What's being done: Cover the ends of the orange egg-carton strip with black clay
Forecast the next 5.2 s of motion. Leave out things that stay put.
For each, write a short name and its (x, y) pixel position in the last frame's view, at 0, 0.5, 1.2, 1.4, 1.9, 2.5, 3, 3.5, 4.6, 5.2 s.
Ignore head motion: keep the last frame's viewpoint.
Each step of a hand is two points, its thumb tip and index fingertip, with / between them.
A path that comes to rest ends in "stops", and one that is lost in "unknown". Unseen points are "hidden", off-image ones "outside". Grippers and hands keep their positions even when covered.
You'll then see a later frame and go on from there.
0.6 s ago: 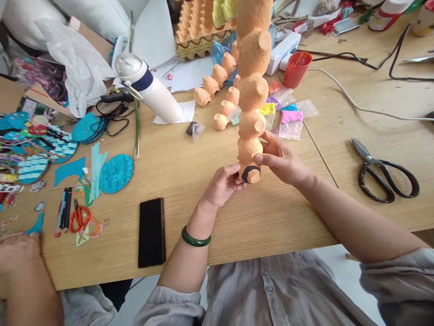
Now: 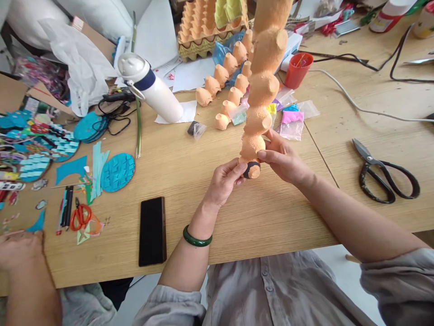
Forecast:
orange egg-carton strip: (261, 101) (265, 101) (258, 101) (257, 108) (240, 131) stops
small piece of black clay: hidden hidden hidden hidden hidden hidden (242, 159) (241, 159) (254, 145) (253, 146)
left hand: (248, 162)/(245, 177) (247, 162)/(240, 177) (247, 157)/(241, 173) (245, 157)/(240, 176) (218, 145)/(230, 147) (215, 146)/(241, 144) (241, 157)/(241, 162) (243, 156)/(239, 163) (229, 157)/(233, 154) (230, 149)/(232, 159)
right hand: (255, 152)/(249, 134) (256, 149)/(252, 133) (252, 153)/(249, 136) (253, 145)/(250, 137) (246, 149)/(246, 142) (238, 169)/(236, 168) (244, 161)/(240, 160) (244, 159)/(243, 162) (252, 141)/(257, 149) (251, 143)/(256, 150)

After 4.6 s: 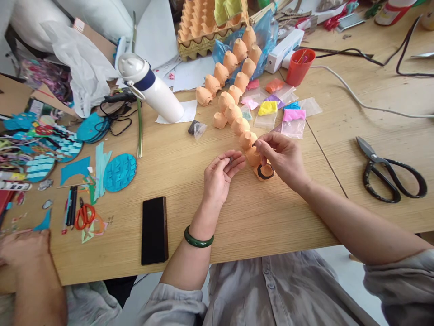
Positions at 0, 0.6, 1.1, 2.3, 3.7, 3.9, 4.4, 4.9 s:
orange egg-carton strip: (242, 129) (242, 129) (242, 129) (242, 129) (245, 126) (244, 120) (235, 116) (224, 109)
small piece of black clay: (254, 144) (253, 146) (253, 145) (244, 155) hidden hidden hidden (258, 144)
left hand: (230, 157)/(233, 154) (230, 148)/(232, 158) (231, 153)/(235, 150) (245, 159)/(243, 156) (254, 164)/(250, 163) (265, 170)/(258, 170) (250, 162)/(246, 161) (234, 159)/(233, 164)
right hand: (252, 140)/(257, 148) (251, 142)/(256, 149) (251, 142)/(255, 149) (247, 155)/(244, 157) (265, 131)/(262, 143) (269, 128)/(262, 133) (276, 122)/(268, 134) (260, 142)/(258, 134)

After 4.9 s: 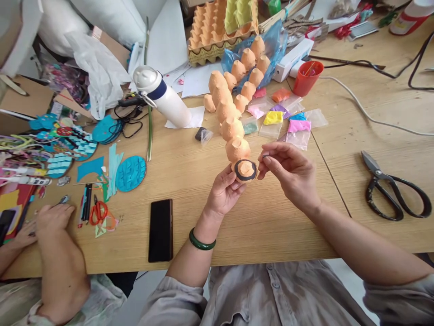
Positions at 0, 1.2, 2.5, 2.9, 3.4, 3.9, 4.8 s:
orange egg-carton strip: (231, 125) (215, 122) (225, 117) (257, 112) (284, 116) (286, 119) (288, 122)
small piece of black clay: (261, 160) (251, 170) hidden hidden hidden hidden hidden
left hand: (238, 172)/(237, 174) (246, 182)/(243, 177) (244, 187)/(247, 177) (228, 158)/(239, 164) (245, 167)/(248, 162) (253, 171)/(249, 173) (244, 169)/(248, 173)
right hand: (263, 159)/(262, 150) (253, 171)/(252, 171) (253, 167)/(250, 172) (250, 172)/(248, 165) (249, 168)/(252, 165) (251, 167)/(254, 166) (248, 171)/(252, 171)

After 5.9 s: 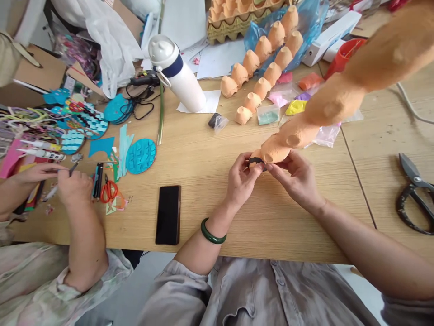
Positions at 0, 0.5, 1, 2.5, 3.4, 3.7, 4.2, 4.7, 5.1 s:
orange egg-carton strip: (315, 116) (331, 117) (316, 107) (316, 122) (311, 113) (316, 103) (318, 101) (315, 102) (308, 103)
left hand: (265, 162)/(258, 160) (256, 160)/(258, 161) (262, 160)/(261, 164) (275, 170)/(267, 152) (287, 189)/(274, 151) (259, 153)/(265, 169) (273, 165)/(262, 178) (272, 165)/(266, 178) (273, 163)/(269, 177)
right hand: (265, 165)/(267, 158) (267, 161)/(271, 164) (267, 164)/(271, 157) (283, 143)/(279, 161) (287, 138)/(285, 156) (290, 146)/(287, 159) (289, 155)/(286, 160) (285, 163)/(284, 162) (280, 163)/(282, 162)

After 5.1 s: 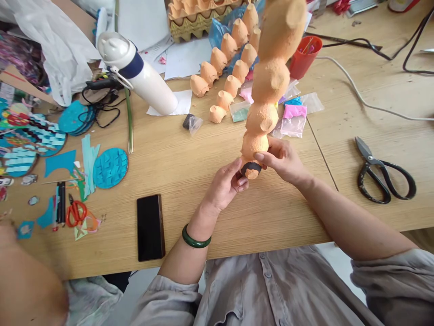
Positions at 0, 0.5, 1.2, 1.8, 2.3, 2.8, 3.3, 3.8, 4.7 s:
orange egg-carton strip: (268, 96) (230, 96) (219, 104) (217, 105) (214, 105) (214, 105) (214, 108) (214, 97) (226, 91)
left hand: (245, 157)/(245, 173) (247, 160)/(245, 167) (236, 151)/(238, 164) (236, 149)/(242, 160) (231, 148)/(240, 162) (232, 148)/(238, 161) (229, 150)/(239, 161) (238, 153)/(238, 160) (244, 158)/(244, 165)
right hand: (250, 157)/(255, 156) (259, 148)/(251, 155) (242, 161)/(244, 165) (243, 166)/(241, 163) (244, 159)/(239, 161) (242, 164)/(237, 160) (244, 160)/(239, 161) (246, 149)/(243, 156) (243, 151)/(244, 161)

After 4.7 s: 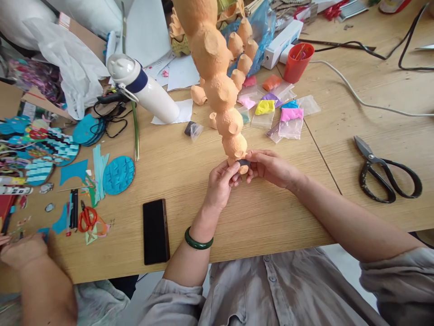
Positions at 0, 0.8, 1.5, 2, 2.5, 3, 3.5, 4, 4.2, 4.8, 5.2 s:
orange egg-carton strip: (222, 100) (229, 102) (210, 108) (219, 100) (219, 100) (210, 100) (217, 113) (231, 107) (235, 110) stops
left hand: (242, 161)/(243, 168) (241, 166)/(242, 171) (240, 161)/(238, 172) (240, 163)/(241, 169) (238, 161)/(242, 165) (239, 162)/(239, 167) (241, 159)/(242, 167) (222, 152)/(228, 155) (207, 148)/(225, 148) (231, 158)/(237, 150) (238, 162)/(238, 175)
right hand: (241, 155)/(243, 164) (244, 165)/(241, 168) (242, 158)/(243, 169) (242, 155)/(242, 164) (243, 158)/(245, 167) (243, 160)/(244, 169) (240, 155)/(246, 165) (255, 146)/(260, 157) (265, 137)/(264, 144) (245, 159)/(240, 157) (239, 169)/(238, 168)

